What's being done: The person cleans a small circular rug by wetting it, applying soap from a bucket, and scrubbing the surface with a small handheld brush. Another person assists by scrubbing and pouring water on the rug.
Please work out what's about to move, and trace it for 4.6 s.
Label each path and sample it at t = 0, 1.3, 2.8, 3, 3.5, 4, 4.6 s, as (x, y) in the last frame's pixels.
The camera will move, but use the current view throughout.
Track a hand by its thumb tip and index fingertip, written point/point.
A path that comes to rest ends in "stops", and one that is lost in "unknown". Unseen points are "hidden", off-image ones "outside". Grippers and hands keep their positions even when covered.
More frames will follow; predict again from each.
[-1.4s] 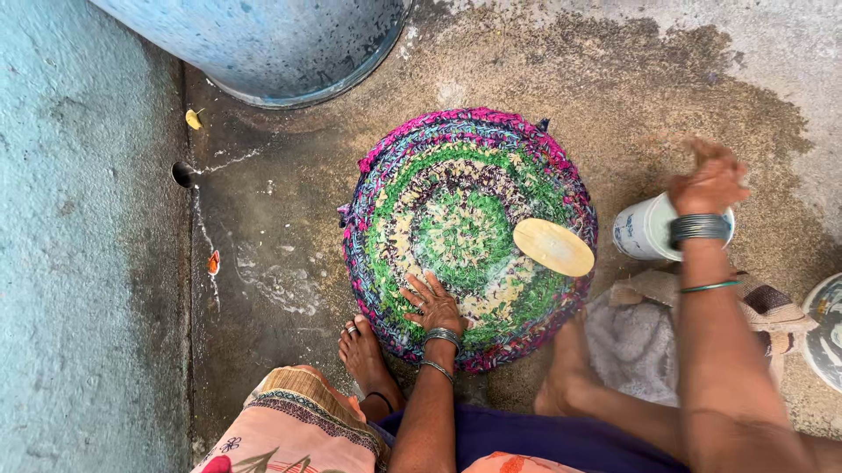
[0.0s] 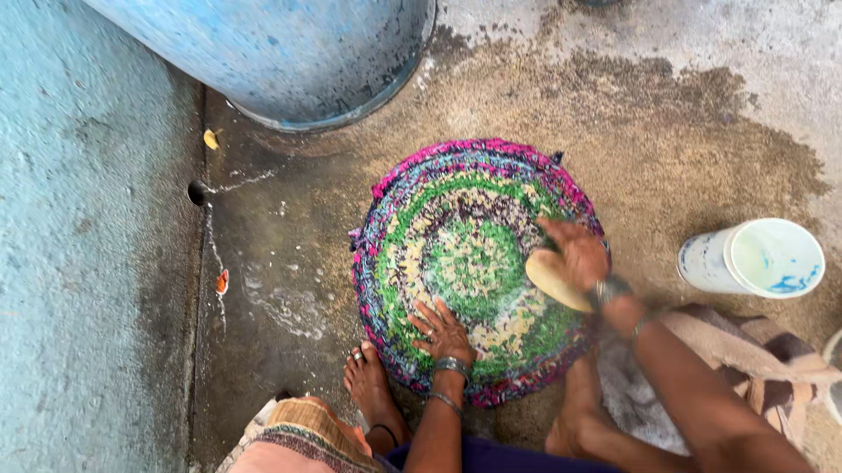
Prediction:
yellow oval scrub brush: (559, 281) (626, 252) (609, 201) (526, 233) (529, 214) (515, 210) (503, 218)
right hand: (534, 253)/(543, 217) (584, 265)/(619, 239) (574, 223)/(599, 192) (515, 256)/(534, 224) (517, 236)/(539, 210) (504, 229)/(520, 200) (504, 237)/(514, 217)

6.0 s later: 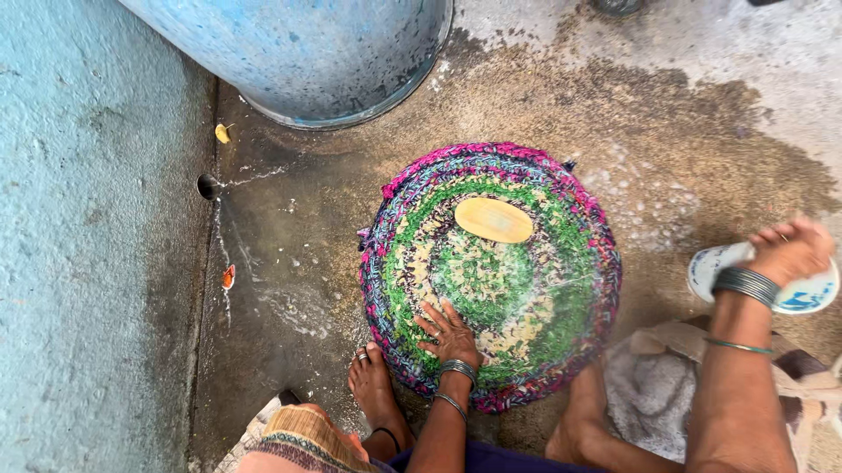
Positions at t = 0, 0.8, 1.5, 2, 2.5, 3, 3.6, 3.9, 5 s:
yellow oval scrub brush: (493, 219) (493, 219) (488, 218) (513, 172) (516, 160) (502, 154) (443, 175) (512, 138) (433, 177)
left hand: (494, 359)/(440, 301) (496, 358)/(439, 301) (491, 353)/(441, 298) (464, 339)/(445, 295) (462, 335)/(446, 297) (463, 335)/(446, 296) (461, 336)/(448, 296) (461, 337)/(449, 296) (469, 339)/(451, 295)
right hand: (826, 224)/(810, 221) (695, 138)/(680, 146) (495, 251)/(481, 207) (491, 190)/(522, 181) (489, 188)/(530, 164) (478, 182)/(516, 160) (443, 200)/(468, 170) (486, 161)/(513, 126) (422, 204)/(440, 167)

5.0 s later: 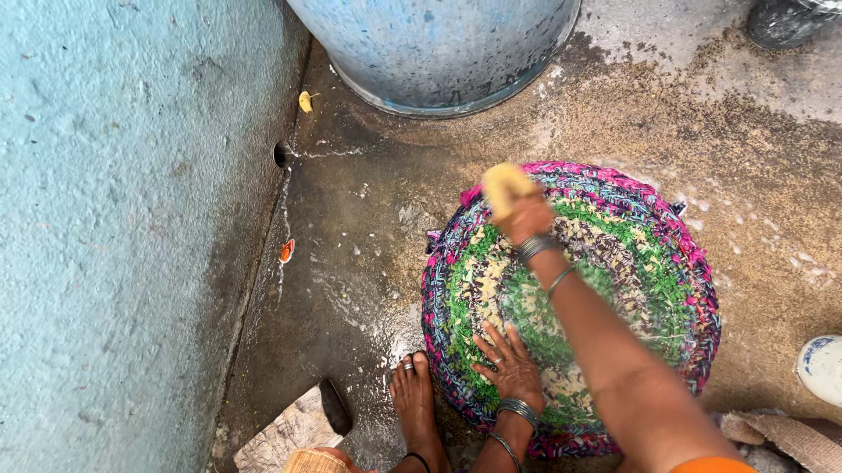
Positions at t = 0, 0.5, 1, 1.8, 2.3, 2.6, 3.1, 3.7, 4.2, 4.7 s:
yellow oval scrub brush: (508, 192) (501, 199) (481, 214) (502, 229) (510, 231) (472, 258) (455, 275) (431, 310) (456, 252) (482, 215)
left hand: (516, 374)/(505, 324) (517, 375)/(504, 322) (525, 380)/(503, 323) (523, 374)/(503, 321) (521, 371)/(503, 320) (524, 376)/(504, 323) (528, 385)/(505, 330) (543, 383)/(520, 342) (520, 374)/(501, 319) (525, 381)/(504, 322)
right hand: (490, 218)/(518, 184) (482, 226)/(516, 205) (468, 238)/(501, 209) (498, 246)/(530, 211) (503, 257)/(527, 231) (473, 272)/(491, 245) (462, 292)/(461, 249) (444, 335)/(423, 298) (460, 283)/(460, 243) (481, 238)/(496, 206)

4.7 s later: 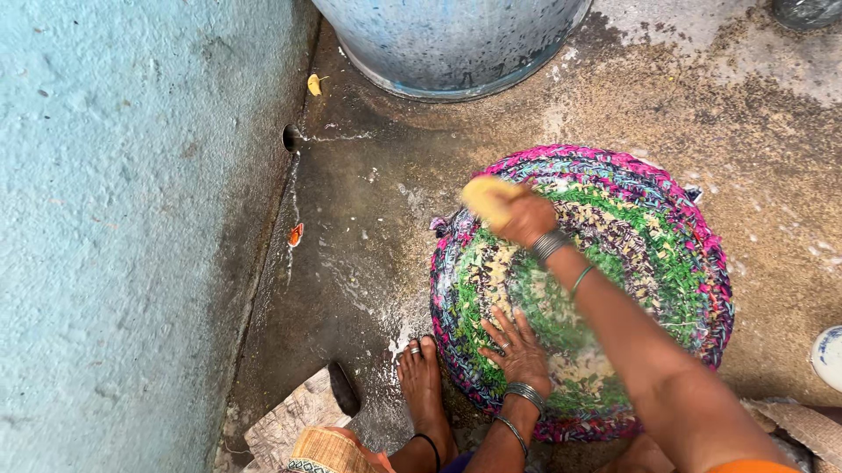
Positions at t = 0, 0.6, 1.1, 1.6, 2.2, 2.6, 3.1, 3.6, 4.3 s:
yellow oval scrub brush: (493, 204) (594, 161) (643, 176) (647, 205) (601, 242) (602, 231) (503, 226) (508, 231) (589, 279)
left hand: (533, 370)/(514, 312) (522, 361)/(513, 310) (522, 361)/(512, 311) (519, 354)/(510, 310) (560, 375)/(514, 315) (654, 270)/(594, 222) (535, 246)/(508, 219) (525, 253)/(515, 232) (584, 292)/(576, 265)
right hand: (492, 227)/(507, 195) (569, 186)/(596, 154) (609, 196)/(650, 164) (605, 236)/(635, 212) (617, 332)/(667, 286) (617, 335)/(666, 287) (616, 331)/(665, 280) stops

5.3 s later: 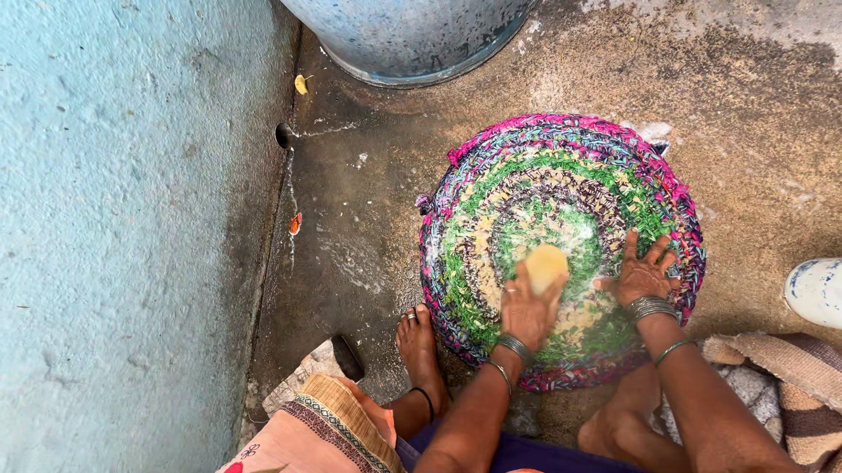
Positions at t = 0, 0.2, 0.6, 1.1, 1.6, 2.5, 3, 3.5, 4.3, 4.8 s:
yellow oval scrub brush: (545, 273) (437, 264) (553, 281) (544, 272) (694, 235) (675, 209) (674, 194) (667, 175) (604, 231) (617, 270)
left hand: (535, 289)/(535, 277) (469, 280)/(458, 265) (568, 314)/(564, 271) (502, 288)/(464, 243) (514, 306)/(462, 246) (517, 306)/(464, 247) (519, 307)/(464, 247) (520, 308)/(466, 248) (519, 309)/(468, 252) (505, 304)/(488, 271)
right hand: (592, 285)/(633, 230) (594, 284)/(635, 229) (590, 283)/(634, 230) (517, 297)/(543, 250) (652, 233)/(694, 206) (651, 221)/(672, 195) (651, 210)/(684, 186) (639, 190)/(665, 166) (585, 245)/(611, 223) (592, 292)/(620, 266)

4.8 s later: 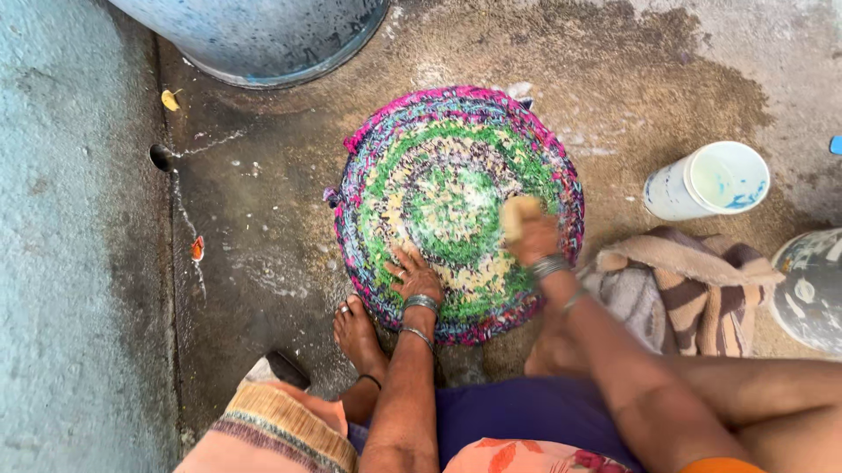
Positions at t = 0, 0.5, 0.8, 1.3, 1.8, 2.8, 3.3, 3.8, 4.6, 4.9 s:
yellow oval scrub brush: (521, 219) (521, 257) (567, 257) (530, 288) (520, 277) (457, 268) (429, 272) (412, 264) hidden hidden
round multicolored woven rug: (458, 214) (458, 214) (458, 214) (458, 214) (458, 214) (458, 214) (458, 214) (458, 214) (469, 228) (498, 246)
left hand: (432, 274)/(410, 247) (439, 314)/(425, 271) (449, 311)/(429, 280) (428, 305)/(426, 293) (411, 304)/(407, 309) (373, 286)/(362, 282) (367, 297)/(326, 290) (365, 297)/(330, 292) (401, 282)/(394, 296) (471, 279)/(470, 262)
right hand: (505, 244)/(522, 215) (501, 278)/(525, 260) (543, 272)/(560, 255) (492, 324)/(511, 308) (506, 313)/(519, 293) (447, 290)/(454, 264) (427, 305)/(431, 268) (412, 293)/(414, 271) (450, 391)/(439, 381) (480, 253)/(489, 221)

